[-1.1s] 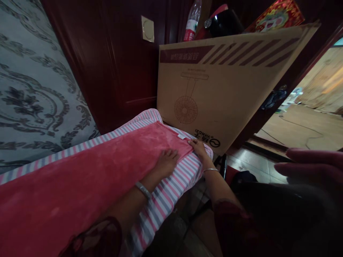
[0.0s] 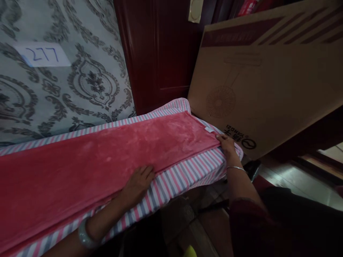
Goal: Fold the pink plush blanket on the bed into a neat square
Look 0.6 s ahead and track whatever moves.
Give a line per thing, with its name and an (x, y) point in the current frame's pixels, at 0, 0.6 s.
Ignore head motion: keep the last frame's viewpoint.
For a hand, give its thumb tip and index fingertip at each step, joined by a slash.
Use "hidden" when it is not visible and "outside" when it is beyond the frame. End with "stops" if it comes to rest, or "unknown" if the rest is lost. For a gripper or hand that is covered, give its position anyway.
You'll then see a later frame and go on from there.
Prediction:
pink plush blanket: (86, 171) (95, 164)

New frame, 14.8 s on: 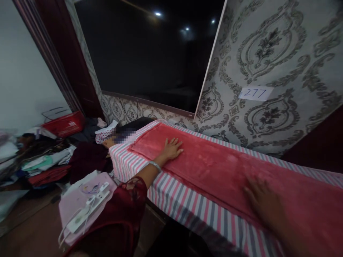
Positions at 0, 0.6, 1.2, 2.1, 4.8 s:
pink plush blanket: (236, 175) (253, 182) (239, 181) (221, 176) (224, 172)
left hand: (182, 150)/(181, 143) (159, 138)/(155, 133) (186, 141)/(186, 136) (172, 125)/(167, 123) (214, 153)/(215, 146)
right hand: (245, 193)/(240, 180) (241, 193)/(239, 179) (227, 170)/(227, 162) (227, 167)/(227, 160) (290, 171)/(290, 164)

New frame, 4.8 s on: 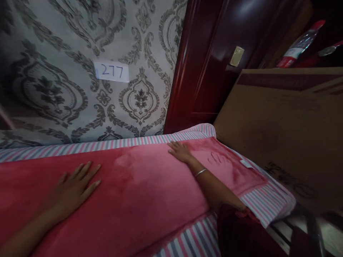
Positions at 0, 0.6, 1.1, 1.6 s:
pink plush blanket: (118, 196) (132, 189) (136, 201) (119, 208)
right hand: (168, 151)/(167, 144) (208, 142)/(207, 139) (199, 143)/(200, 140) (96, 172)/(102, 160)

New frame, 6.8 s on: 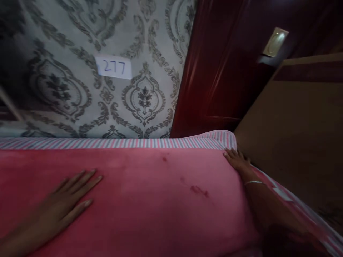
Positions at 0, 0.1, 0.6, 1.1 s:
pink plush blanket: (129, 203) (130, 208) (103, 214) (64, 213)
left hand: (88, 200)/(100, 178) (92, 200)/(102, 178) (80, 194)/(91, 176) (5, 243)/(23, 205)
right hand: (225, 152)/(227, 148) (226, 150)/(229, 148) (125, 195)/(130, 178) (32, 237)/(58, 200)

